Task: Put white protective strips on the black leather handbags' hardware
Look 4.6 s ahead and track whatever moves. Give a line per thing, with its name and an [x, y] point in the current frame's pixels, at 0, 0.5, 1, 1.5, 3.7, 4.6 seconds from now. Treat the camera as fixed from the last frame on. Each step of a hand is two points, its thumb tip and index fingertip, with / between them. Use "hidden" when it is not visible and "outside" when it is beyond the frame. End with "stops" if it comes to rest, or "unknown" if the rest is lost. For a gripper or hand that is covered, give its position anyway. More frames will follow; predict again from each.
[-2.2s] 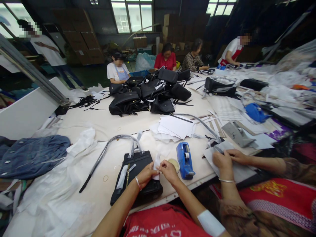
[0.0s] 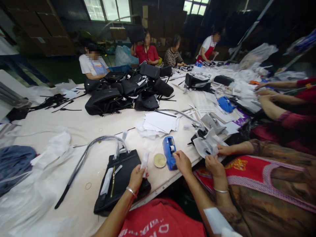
white protective strip: [145, 163] [144, 163] [144, 162] [144, 163] [140, 168] [139, 169]
left hand: [147, 166]/[146, 171] [146, 166]/[146, 169] [146, 166]/[146, 169] [145, 166]/[144, 169] [136, 164]/[138, 169] [84, 171]/[80, 169]
right hand: [172, 156]/[172, 157] [176, 159]/[178, 164] [177, 167]/[178, 171] [171, 169]/[170, 170] [143, 165]/[136, 164] [145, 169]/[147, 161]

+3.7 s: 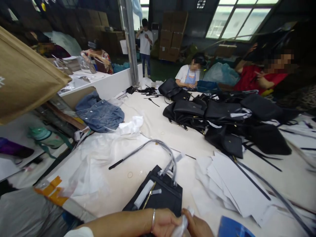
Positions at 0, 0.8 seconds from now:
left hand: [184, 220]/[183, 234] [137, 161]/[136, 156]
right hand: [188, 229]/[180, 215] outside/[194, 227]

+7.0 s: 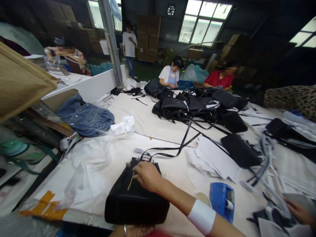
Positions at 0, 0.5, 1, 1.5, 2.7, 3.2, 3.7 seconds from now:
black leather handbag with gold zipper: [137, 196] [129, 190] [151, 190] [154, 195] [153, 191] [156, 197] [168, 202]
left hand: [144, 213]/[146, 212] [102, 184]/[103, 185] [135, 190]/[135, 188] [137, 191]/[136, 191] [171, 192]/[173, 189] [174, 181]/[175, 183] [177, 181]/[177, 183]
right hand: [135, 177]/[134, 173] [155, 192]/[156, 188] [169, 194]/[170, 191] [185, 184]/[186, 177] [182, 200]/[190, 193] [182, 205]/[190, 193] [182, 204]/[184, 196]

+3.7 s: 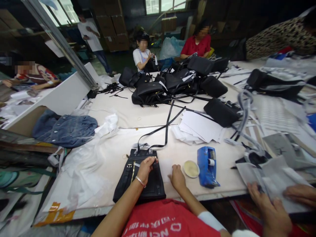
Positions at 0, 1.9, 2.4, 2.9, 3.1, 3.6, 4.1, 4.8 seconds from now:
white protective strip: hidden hidden hidden [160, 166] [164, 172] [164, 175] [163, 172] [162, 172]

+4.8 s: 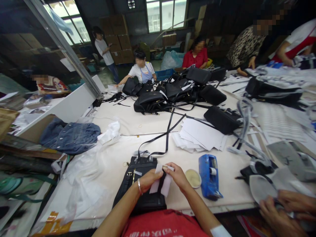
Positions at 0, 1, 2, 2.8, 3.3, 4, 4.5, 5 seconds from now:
white protective strip: [162, 180] [161, 179] [160, 175] [167, 174] [167, 170] [171, 173] [167, 181] [168, 182]
left hand: [164, 172]/[169, 171] [162, 172]/[166, 171] [165, 173]/[166, 172] [167, 173]/[168, 174] [168, 174]/[168, 168] [170, 179]/[172, 173] [171, 172]/[172, 169] [174, 174]/[174, 169]
right hand: [165, 168]/[165, 169] [172, 171]/[167, 171] [165, 169]/[165, 170] [168, 166]/[171, 172] [168, 164]/[170, 170] [172, 168]/[173, 174] [173, 170]/[174, 172] [174, 171]/[173, 172]

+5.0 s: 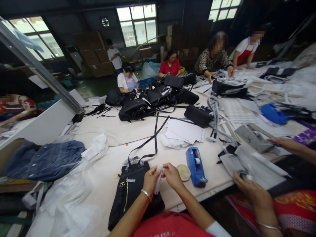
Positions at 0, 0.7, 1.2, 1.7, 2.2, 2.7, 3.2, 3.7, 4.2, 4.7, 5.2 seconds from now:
white protective strip: [159, 179] [158, 180] [158, 180] [158, 181] [159, 177] [159, 171] [155, 177] [157, 172] [155, 178] [154, 177] [153, 179]
left hand: [162, 170]/[162, 166] [161, 171]/[162, 175] [162, 172]/[162, 175] [161, 171]/[162, 175] [162, 172]/[161, 175] [160, 171]/[161, 174] [155, 165]/[160, 168] [160, 168]/[158, 166] [154, 173]/[159, 176] [154, 174]/[158, 176] [156, 176]/[157, 179]
right hand: [162, 168]/[162, 169] [201, 168]/[201, 170] [204, 175]/[205, 181] [205, 185]/[206, 191] [169, 174]/[165, 174] [164, 170]/[161, 164] [160, 167]/[159, 167] [158, 166]/[157, 165] [160, 169]/[160, 165] [155, 178]/[156, 172] [157, 188]/[156, 172]

